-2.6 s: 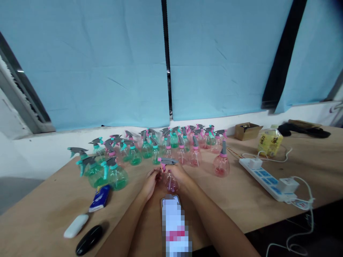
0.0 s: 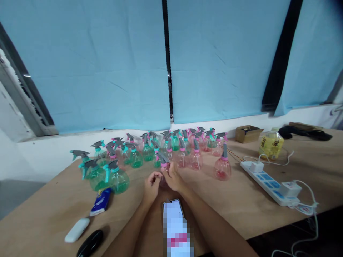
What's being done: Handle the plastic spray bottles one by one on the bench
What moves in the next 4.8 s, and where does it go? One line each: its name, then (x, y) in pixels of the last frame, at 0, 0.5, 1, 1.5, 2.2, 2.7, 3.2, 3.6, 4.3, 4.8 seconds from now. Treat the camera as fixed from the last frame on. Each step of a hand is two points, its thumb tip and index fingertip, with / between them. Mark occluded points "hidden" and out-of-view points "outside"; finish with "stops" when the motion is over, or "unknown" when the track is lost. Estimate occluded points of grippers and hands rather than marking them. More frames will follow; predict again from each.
pink spray bottle: (165, 173) (153, 166) (144, 166) (138, 164) stops
green spray bottle: (158, 154) (158, 154) (158, 154) (158, 154) (158, 155) (166, 167) (176, 177) (175, 179) stops
left hand: (161, 176)/(161, 178) (161, 174)/(161, 171) (159, 172)/(154, 166) (153, 169)/(147, 163) (162, 159)/(150, 151) (169, 174)/(161, 166) (174, 177)/(172, 169) (162, 172)/(163, 173) (164, 174)/(165, 176) (165, 175)/(165, 176)
right hand: (164, 170)/(166, 164) (163, 178)/(159, 166) (162, 179)/(158, 171) (162, 178)/(158, 171) (163, 178)/(159, 172) (168, 169)/(169, 159) (170, 166)/(167, 160) (169, 169)/(164, 164) stops

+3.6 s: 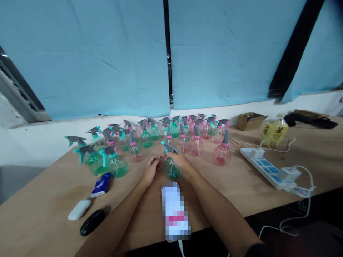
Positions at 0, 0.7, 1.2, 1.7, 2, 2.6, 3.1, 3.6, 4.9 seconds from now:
green spray bottle: (173, 164) (172, 165) (171, 165) (171, 165) (172, 166) (171, 166) (171, 157) (166, 154) (149, 147)
left hand: (160, 158)/(161, 159) (162, 160)/(163, 162) (162, 161)/(163, 162) (162, 161)/(164, 162) (163, 161)/(164, 162) (162, 161)/(163, 164) (162, 161)/(163, 162) (162, 161)/(163, 163) (160, 159)/(157, 151)
right hand: (167, 155)/(161, 150) (167, 155)/(162, 151) (166, 156)/(160, 152) (166, 156)/(160, 149) (167, 156)/(162, 152) (167, 156)/(161, 153) (168, 152)/(169, 144) (168, 153)/(169, 147) (171, 153)/(173, 141)

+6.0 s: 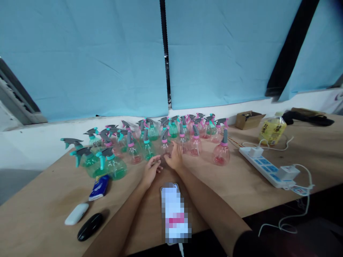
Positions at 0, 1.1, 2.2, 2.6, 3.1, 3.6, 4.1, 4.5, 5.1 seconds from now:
pink spray bottle: (166, 146) (172, 160) (171, 163) (171, 163) (171, 164) (171, 164) (171, 162) (168, 156) (166, 150)
right hand: (166, 155)/(172, 141) (167, 154)/(162, 147) (167, 156)/(163, 156) (166, 157)/(161, 153) (166, 157)/(161, 155) (166, 157)/(162, 157) (164, 151)/(160, 148) (167, 151)/(166, 146) (169, 150)/(169, 144)

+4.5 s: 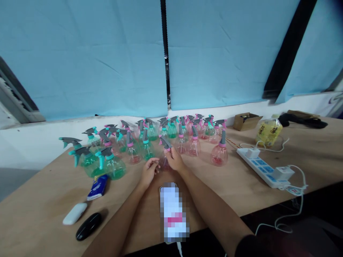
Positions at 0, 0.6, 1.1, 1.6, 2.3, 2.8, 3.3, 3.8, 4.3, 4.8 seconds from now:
pink spray bottle: (167, 156) (164, 150) (164, 147) stops
pink spray bottle: (181, 142) (181, 142) (181, 142) (181, 142) (181, 141) (180, 141) (177, 144) (179, 146) (176, 153) (172, 164)
right hand: (167, 151)/(165, 146) (168, 150)/(168, 144) (168, 153)/(169, 143) (177, 152)/(178, 140) (176, 151)/(176, 141) (177, 151)/(175, 141) (174, 152)/(174, 142) (174, 149)/(174, 147) (171, 147)/(177, 140) (166, 157)/(161, 155)

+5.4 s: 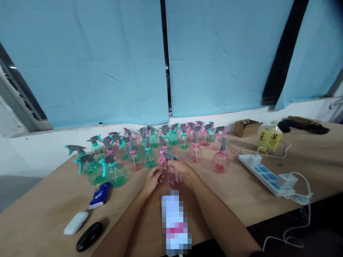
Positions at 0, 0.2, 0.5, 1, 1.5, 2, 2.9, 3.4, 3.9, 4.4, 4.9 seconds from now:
pink spray bottle: (173, 172) (173, 172) (172, 172) (172, 173) (171, 173) (171, 173) (182, 157) (179, 154) (179, 151) (177, 148) (177, 148)
right hand: (167, 164)/(162, 163) (168, 163)/(164, 164) (167, 165)/(161, 162) (166, 164)/(161, 161) (166, 165)/(163, 164) (165, 164)/(162, 163) (178, 156)/(183, 144) (178, 155)/(182, 148) (178, 154)/(181, 147) (186, 152)/(191, 144) (192, 150)/(201, 143)

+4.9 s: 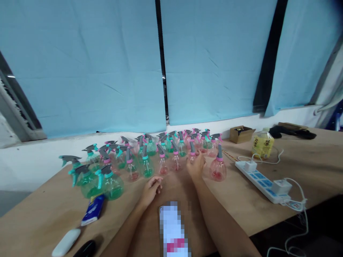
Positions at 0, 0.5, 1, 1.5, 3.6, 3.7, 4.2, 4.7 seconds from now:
pink spray bottle: (193, 159) (189, 166) (174, 178) (172, 180) (171, 181) (174, 178) (192, 164) (191, 159)
right hand: (190, 158)/(198, 151) (185, 158)/(186, 155) (167, 169)/(167, 170) (166, 173)/(163, 172) (163, 172)/(162, 172) (166, 168)/(165, 169) (189, 160)/(193, 151) (188, 163)/(195, 155)

